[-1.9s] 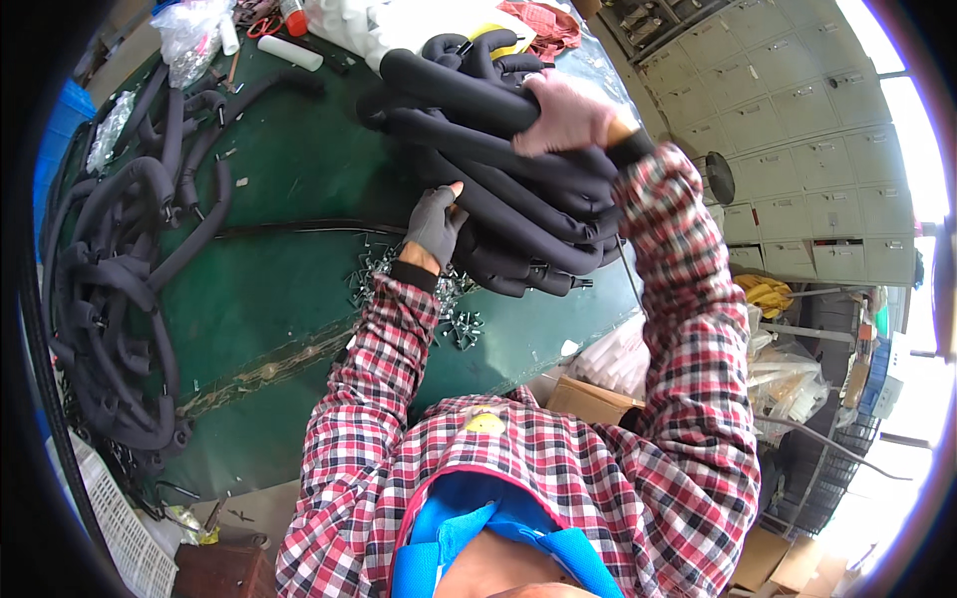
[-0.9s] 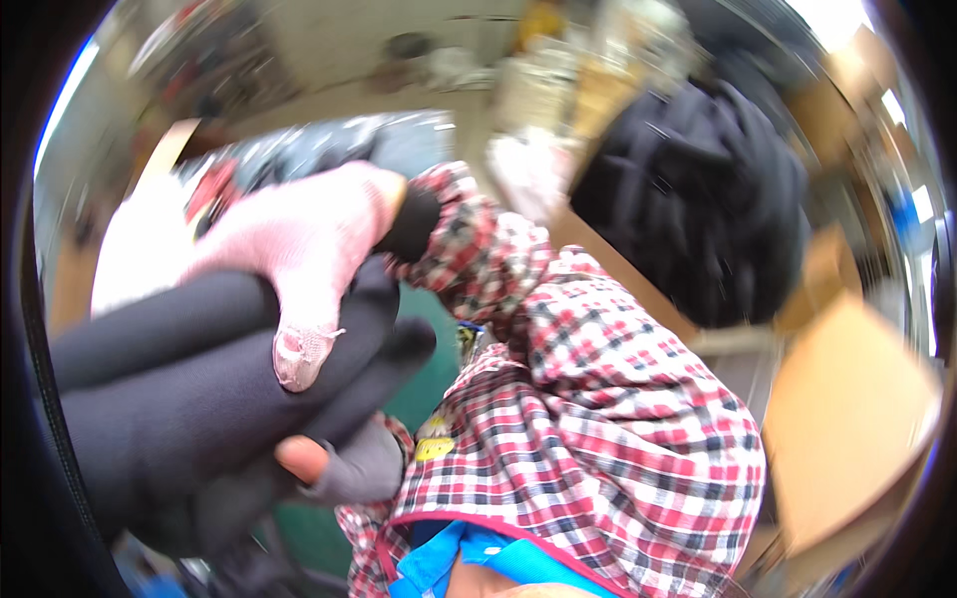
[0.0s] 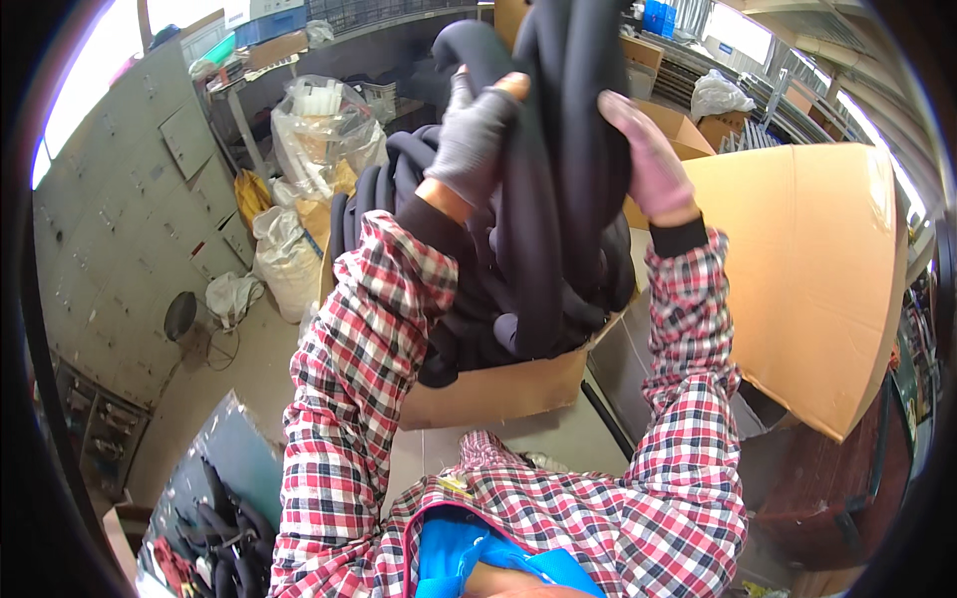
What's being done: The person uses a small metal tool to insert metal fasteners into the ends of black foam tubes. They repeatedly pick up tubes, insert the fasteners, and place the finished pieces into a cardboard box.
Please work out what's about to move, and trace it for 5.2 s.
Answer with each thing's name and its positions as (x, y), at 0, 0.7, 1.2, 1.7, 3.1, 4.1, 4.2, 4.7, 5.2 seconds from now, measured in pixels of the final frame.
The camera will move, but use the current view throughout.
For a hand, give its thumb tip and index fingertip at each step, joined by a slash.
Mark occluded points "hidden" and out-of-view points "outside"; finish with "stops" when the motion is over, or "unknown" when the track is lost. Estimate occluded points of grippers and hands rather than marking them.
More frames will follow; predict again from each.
bundle of black foam tubes: (553, 172) (510, 182) (539, 200) hidden hidden hidden hidden hidden hidden
bundle of black foam tubes: hidden hidden hidden outside hidden (564, 298) (587, 302) (398, 195) (471, 166)
left hand: (510, 88)/(488, 69) (485, 175)/(490, 159) (537, 240)/(510, 198) outside unknown
right hand: (597, 128)/(576, 110) (500, 167)/(506, 150) (568, 150)/(553, 133) outside unknown

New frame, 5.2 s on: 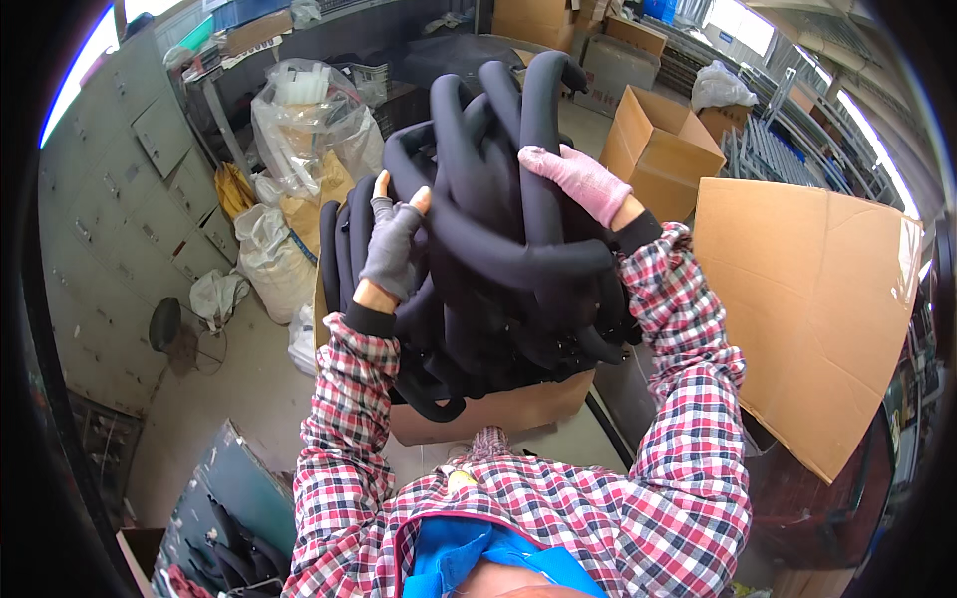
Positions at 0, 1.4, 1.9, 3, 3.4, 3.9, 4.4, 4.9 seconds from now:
bundle of black foam tubes: (501, 202) (478, 218) hidden hidden hidden hidden hidden hidden
curved black foam tube: hidden hidden outside outside outside outside outside (723, 579)
left hand: (420, 190)/(387, 170) (402, 386)/(393, 372) outside outside outside outside outside (710, 571)/(717, 568)
right hand: (516, 151)/(520, 158) (657, 392)/(658, 410) (513, 581)/(507, 576) (479, 518)/(473, 511) (498, 562)/(497, 556) outside outside (630, 580)/outside

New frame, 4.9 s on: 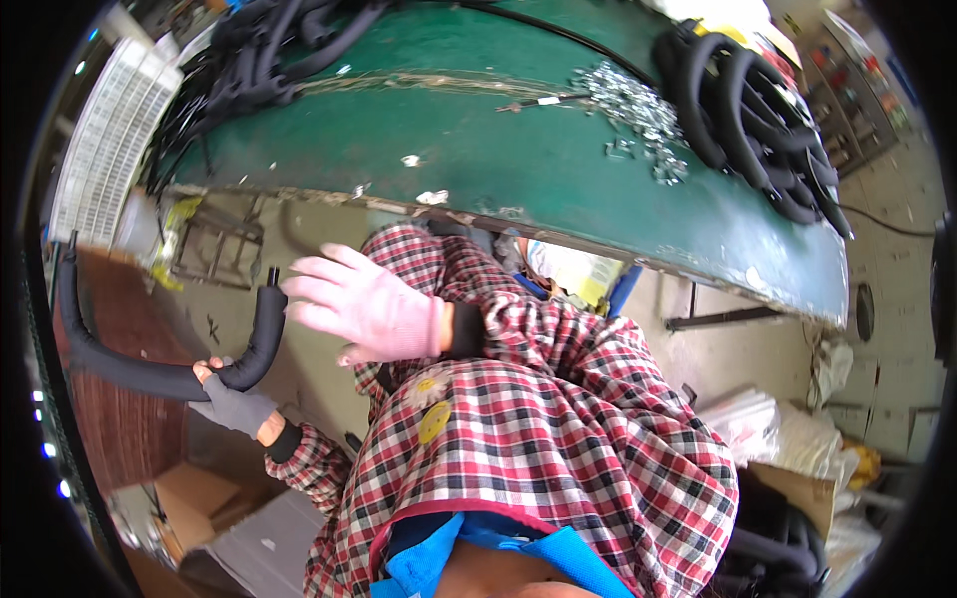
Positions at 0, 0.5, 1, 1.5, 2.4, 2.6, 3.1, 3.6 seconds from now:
curved black foam tube: (162, 378) (264, 172) (248, 187) (278, 372) (325, 292) (339, 277) (351, 279) (345, 301)
small metal spring fastener: hidden hidden (610, 184) (473, 221) (392, 233) (360, 266) hidden hidden
left hand: (198, 360)/(191, 359) (294, 187)/(292, 182) (274, 222)/(270, 213) (252, 381)/(252, 365) (366, 315)/(350, 299) (368, 288)/(351, 280) (378, 289)/(359, 280) (374, 310)/(349, 285)
right hand: (347, 356)/(304, 311) (579, 179)/(592, 162) (602, 199)/(613, 188) (488, 226)/(482, 225) (399, 250)/(399, 249) (373, 284)/(366, 278) (381, 297)/(380, 286) (379, 274)/(367, 301)

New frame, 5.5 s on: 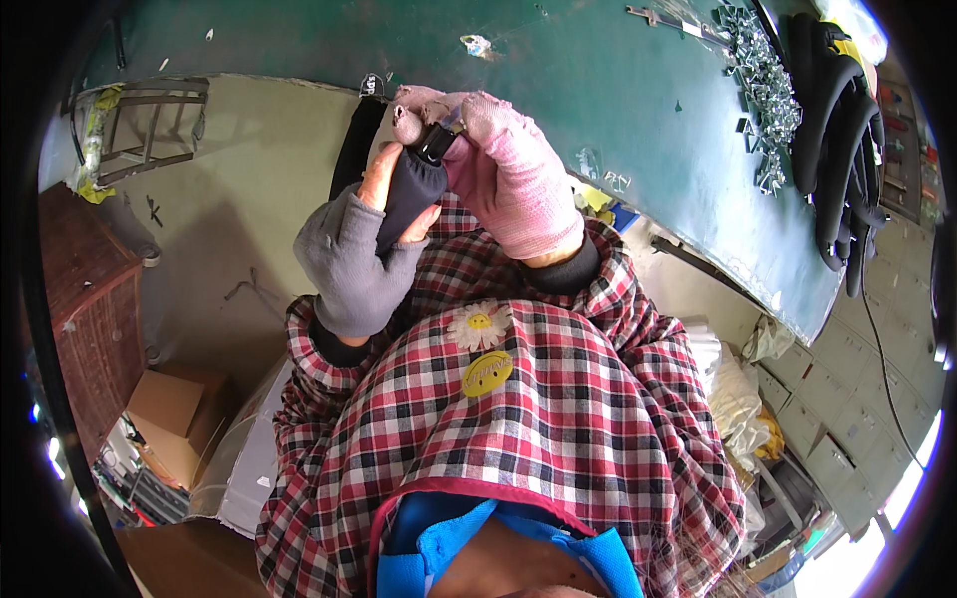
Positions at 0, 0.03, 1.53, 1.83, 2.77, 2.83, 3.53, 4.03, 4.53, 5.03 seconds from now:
curved black foam tube: (410, 191) (409, 191) (408, 145) (408, 140) (421, 167) (421, 168) (427, 173) (424, 176) (265, 266) (357, 324)
thin metal tool with white band: (685, 27) (685, 27) (645, 67) (568, 67) (536, 102) (535, 103) (512, 117) (509, 113) (589, 44) (627, 32)
small metal spring fastener: (449, 124) (448, 122) (461, 91) (465, 86) (476, 112) (476, 115) hidden hidden hidden hidden
left hand: (436, 205)/(398, 132) (436, 204)/(397, 132) (427, 161)/(420, 98) (427, 156)/(424, 91) (438, 197)/(442, 103) (436, 195)/(442, 105) (437, 200)/(448, 115) (435, 202)/(447, 117) (252, 268)/(239, 200) (128, 307)/(137, 265)
right hand: (468, 118)/(436, 128) (466, 119)/(434, 127) (646, 64)/(645, 54) (575, 81)/(560, 66) (542, 99)/(545, 97) (543, 100)/(545, 98) (512, 116)/(534, 120) (519, 112)/(531, 117) (596, 50)/(609, 49) (495, 291)/(375, 231)

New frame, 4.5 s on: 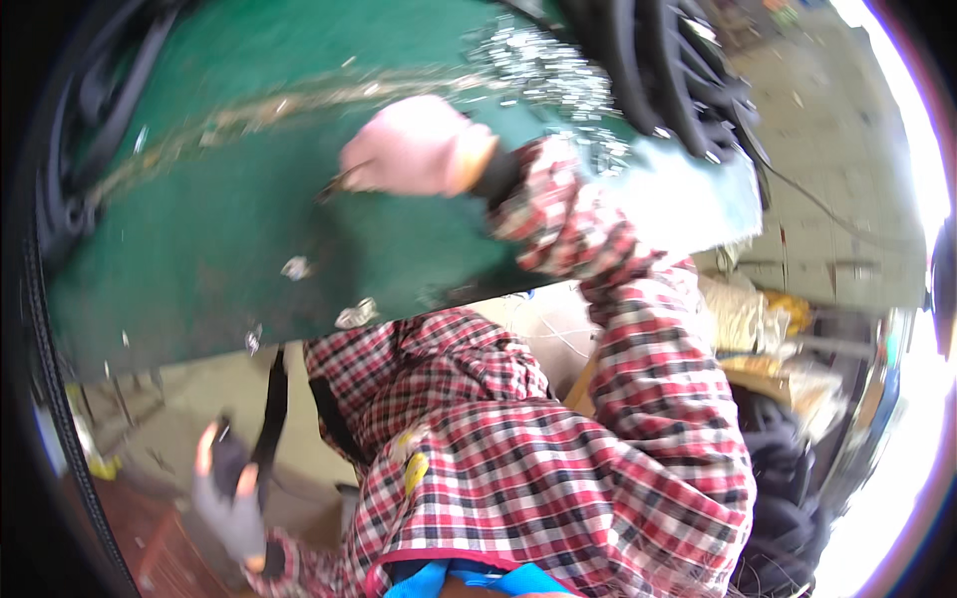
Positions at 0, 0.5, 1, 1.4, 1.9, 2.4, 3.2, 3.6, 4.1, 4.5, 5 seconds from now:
curved black foam tube: (247, 463) (335, 475) (298, 364) (281, 372) (281, 381) (284, 369) (315, 365) (318, 359) (303, 335) stops
thin metal tool with white band: (356, 176) (359, 159) (359, 159) (359, 159) (359, 159) (359, 159) (359, 159) (359, 159) (362, 177) (365, 187) (348, 257)
small metal spring fastener: hidden hidden hidden (567, 155) hidden hidden (298, 325) (302, 327) (299, 291) (305, 287) (313, 292)
left hand: (239, 469)/(204, 424) (170, 528)/(160, 494) (321, 363)/(301, 315) (313, 369)/(292, 338) (309, 372)/(286, 349) (313, 356)/(290, 344) (324, 355)/(304, 324) (332, 347)/(309, 328) (315, 327)/(289, 306) (312, 321)/(293, 293) (317, 326)/(297, 294)
right hand: (365, 176)/(378, 163) (384, 417)/(295, 412) (382, 364)/(374, 344) (556, 144)/(564, 139) (316, 352)/(306, 351) (318, 348)/(304, 349) (303, 323)/(294, 318) (302, 314)/(296, 326) (327, 196)/(325, 170) (371, 177)/(362, 167) (343, 259)/(343, 253)

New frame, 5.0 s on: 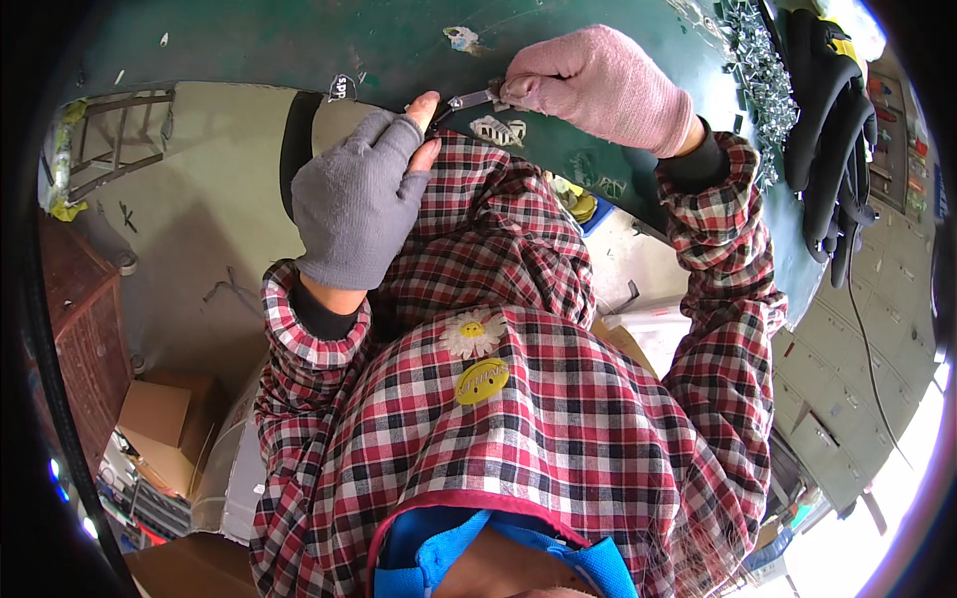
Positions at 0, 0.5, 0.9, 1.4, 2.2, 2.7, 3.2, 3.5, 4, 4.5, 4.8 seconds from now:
curved black foam tube: (411, 135) (429, 160) (429, 165) (427, 164) (367, 167) (268, 341) (838, 132) (841, 120) (837, 139) stops
thin metal tool with white band: (519, 93) (521, 107) (510, 116) (497, 123) (582, 37) outside stops
small metal spring fastener: (455, 103) (467, 129) hidden hidden hidden hidden hidden hidden hidden hidden hidden
left hand: (433, 143)/(433, 94) (433, 167)/(451, 112) (433, 172)/(454, 117) (431, 172)/(452, 122) (379, 183)/(378, 121) unknown
right hand: (517, 91)/(512, 84) (513, 112)/(542, 105) (506, 122)/(540, 111) (496, 133)/(525, 120) (571, 61)/(573, 58) (335, 275)/(297, 236) (825, 181)/(846, 183) (825, 184)/(838, 187) (791, 94)/(805, 80) outside (402, 413)/(277, 312)

